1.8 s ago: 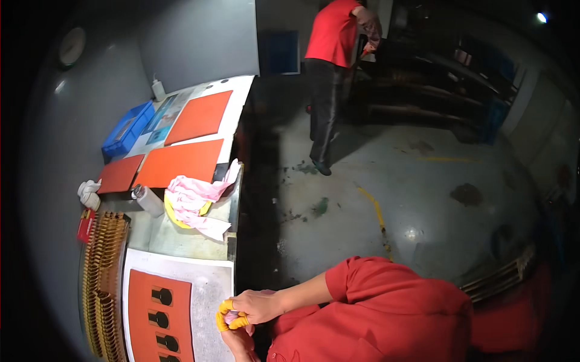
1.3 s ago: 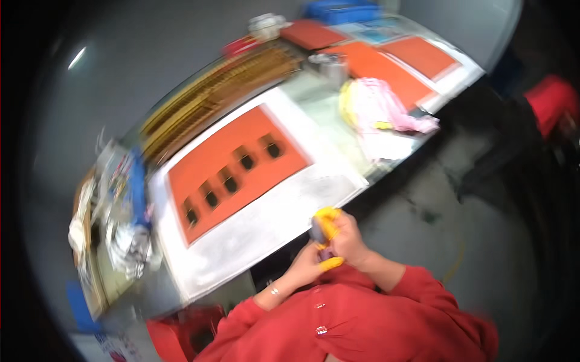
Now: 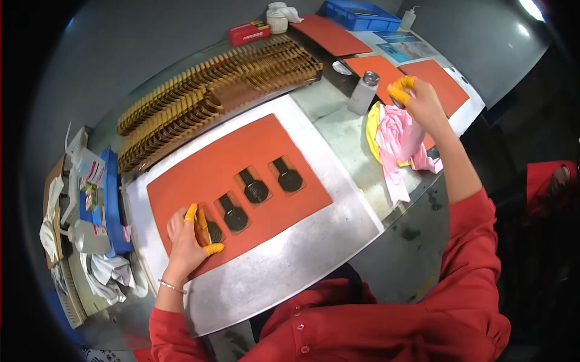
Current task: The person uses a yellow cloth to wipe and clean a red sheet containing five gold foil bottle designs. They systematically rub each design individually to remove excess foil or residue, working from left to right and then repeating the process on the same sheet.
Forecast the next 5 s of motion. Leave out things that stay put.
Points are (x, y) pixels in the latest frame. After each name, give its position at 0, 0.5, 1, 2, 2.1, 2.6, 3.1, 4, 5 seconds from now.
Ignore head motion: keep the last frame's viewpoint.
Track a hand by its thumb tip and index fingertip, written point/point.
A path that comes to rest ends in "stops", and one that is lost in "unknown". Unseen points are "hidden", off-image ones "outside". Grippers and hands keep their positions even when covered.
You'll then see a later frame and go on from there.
small pink wiping cloth: (412, 131) (375, 90) (367, 118) (336, 212) (348, 207) (351, 198) (384, 201) hidden (282, 205)
left hand: (220, 249)/(194, 209) (215, 252)/(191, 210) (203, 256)/(170, 223) (145, 286)/(133, 272) (175, 264)/(156, 247) (215, 241)/(196, 208) (202, 238)/(190, 208) (186, 295)/(160, 278) (197, 307)/(174, 294)
right hand: (396, 92)/(395, 91) (368, 75)/(370, 69) (374, 66)/(373, 61) (289, 243)/(289, 243) (299, 227)/(298, 227) (309, 213)/(309, 210) (340, 223)/(342, 216) (368, 68)/(370, 64) (219, 225)/(221, 215)

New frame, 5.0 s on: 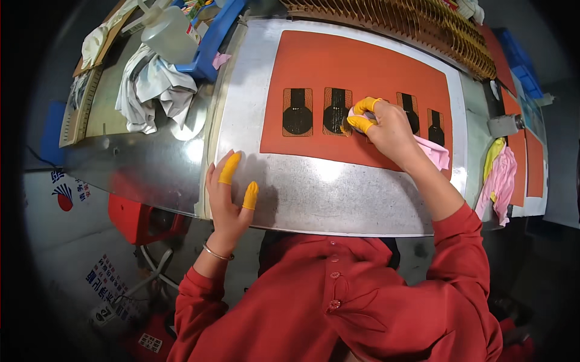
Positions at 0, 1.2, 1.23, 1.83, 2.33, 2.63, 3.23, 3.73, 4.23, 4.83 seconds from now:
small pink wiping cloth: (430, 152) (419, 153) (419, 150) (421, 142) (418, 143) (419, 132) (417, 139) (419, 118) (415, 115) (405, 121)
left hand: (252, 187)/(238, 157) (245, 190)/(235, 168) (244, 189)/(235, 166) (244, 189)/(237, 168) (244, 189)/(236, 169) (247, 191)/(239, 170) (245, 192)/(238, 172) (245, 193)/(239, 173) (244, 193)/(239, 174) (230, 184)/(219, 167)
right hand: (352, 121)/(358, 114) (346, 125)/(347, 119) (346, 122)/(348, 117) (349, 116)/(348, 112) (341, 125)/(343, 121) (346, 116)/(347, 113) (343, 129)/(344, 126) (339, 103)/(341, 98) (344, 106)/(343, 101) (325, 144)/(331, 140)

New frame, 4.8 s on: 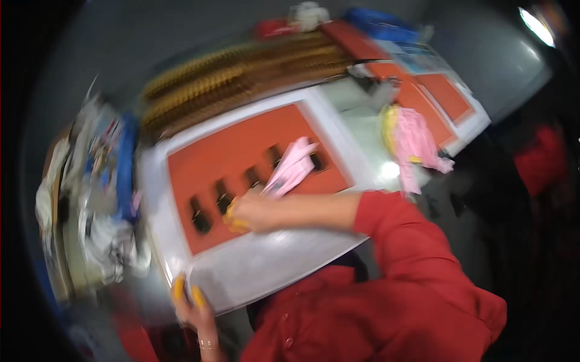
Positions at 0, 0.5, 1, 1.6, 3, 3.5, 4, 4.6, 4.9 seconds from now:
small pink wiping cloth: (290, 169) (432, 188) (427, 112) hidden (308, 178) (287, 158) (289, 152) (291, 152) (286, 158)
left hand: (195, 286)/(182, 277) (279, 268)/(271, 250) (290, 268)/(281, 253) (242, 222)/(214, 184) (188, 289)/(174, 280) (197, 290)/(182, 280) stops
right hand: (239, 226)/(243, 220) (408, 144)/(405, 140) (413, 80)/(414, 78) (407, 67)/(407, 63) (245, 195)/(244, 190) (234, 176)/(232, 173) (234, 174)/(231, 172) (236, 181)/(232, 178) (241, 197)/(239, 192)

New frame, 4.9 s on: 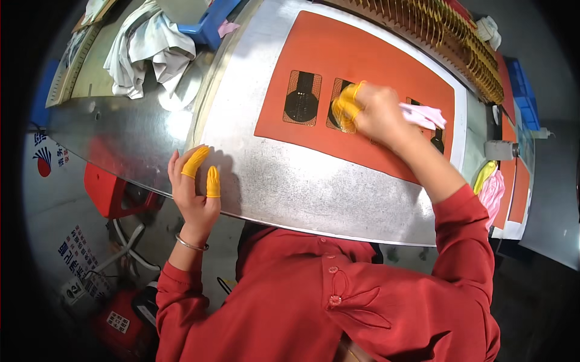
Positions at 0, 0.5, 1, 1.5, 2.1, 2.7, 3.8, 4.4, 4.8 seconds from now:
small pink wiping cloth: (420, 116) (417, 126) (416, 122) (423, 118) (398, 107) (385, 103) hidden (512, 171) (461, 187)
left hand: (212, 172)/(204, 154) (215, 170)/(207, 152) (215, 171)/(207, 152) (215, 174)/(207, 155) (221, 175)/(213, 154) (220, 176)/(211, 152) (388, 144)/(406, 94) (379, 145)/(394, 96) (293, 166)/(299, 140)
right hand: (344, 108)/(345, 102) (345, 124)/(347, 120) (344, 108)/(345, 104) (348, 121)/(352, 116) (319, 99)/(318, 97) (303, 121)/(302, 117) (513, 147)/(513, 142) (519, 155)/(520, 151) (410, 150)/(410, 147)

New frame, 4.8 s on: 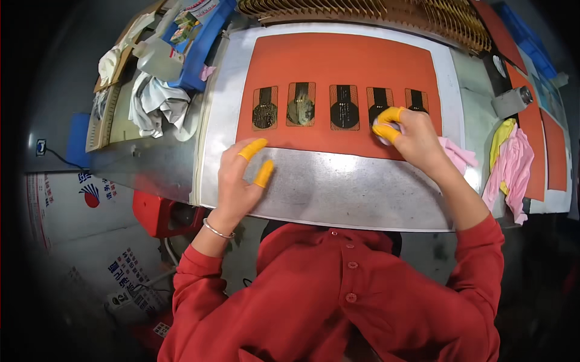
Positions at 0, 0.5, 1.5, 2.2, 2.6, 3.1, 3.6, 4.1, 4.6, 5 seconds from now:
small pink wiping cloth: (455, 154) (424, 145) (427, 137) (423, 139) (426, 133) (423, 118) (431, 124) (429, 123) (428, 108) (425, 107)
left hand: (268, 166)/(262, 144) (220, 173)/(212, 157) (223, 180)/(217, 165) (223, 179)/(218, 165) (226, 184)/(220, 169) (229, 184)/(221, 169) stops
right hand: (380, 127)/(382, 125) (351, 124)/(354, 120) (356, 107)/(357, 105) (356, 127)/(357, 123) (355, 119)/(357, 116) (353, 112)/(353, 108) (359, 115)/(362, 113) (358, 119)/(357, 116) (352, 91)/(355, 90) (351, 92)/(352, 89)

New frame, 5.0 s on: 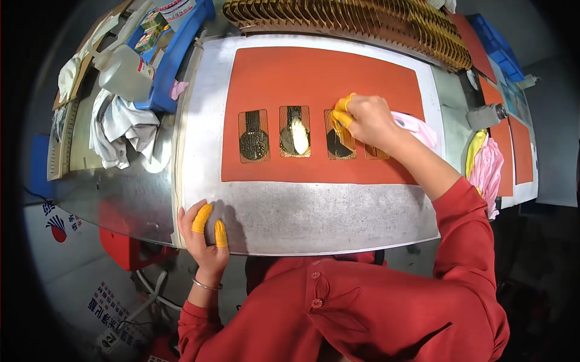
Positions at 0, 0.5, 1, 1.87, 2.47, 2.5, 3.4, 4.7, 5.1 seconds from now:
small pink wiping cloth: (414, 129) (414, 125) (418, 126) hidden hidden hidden (398, 222) (503, 133) hidden
left hand: (220, 222)/(209, 207) (219, 222)/(208, 206) (221, 221)/(211, 206) (374, 238)/(382, 189) (408, 241)/(419, 223) (403, 230)/(411, 213) (381, 198)/(388, 210) (336, 166)/(335, 99) (329, 157)/(338, 102)
right hand: (340, 112)/(341, 109) (338, 118)/(340, 114) (342, 114)/(348, 114) (413, 221)/(406, 229) (418, 225)/(406, 226) (416, 223)/(404, 226) (397, 226)/(391, 212) (501, 104)/(501, 96) (509, 110)/(510, 103)

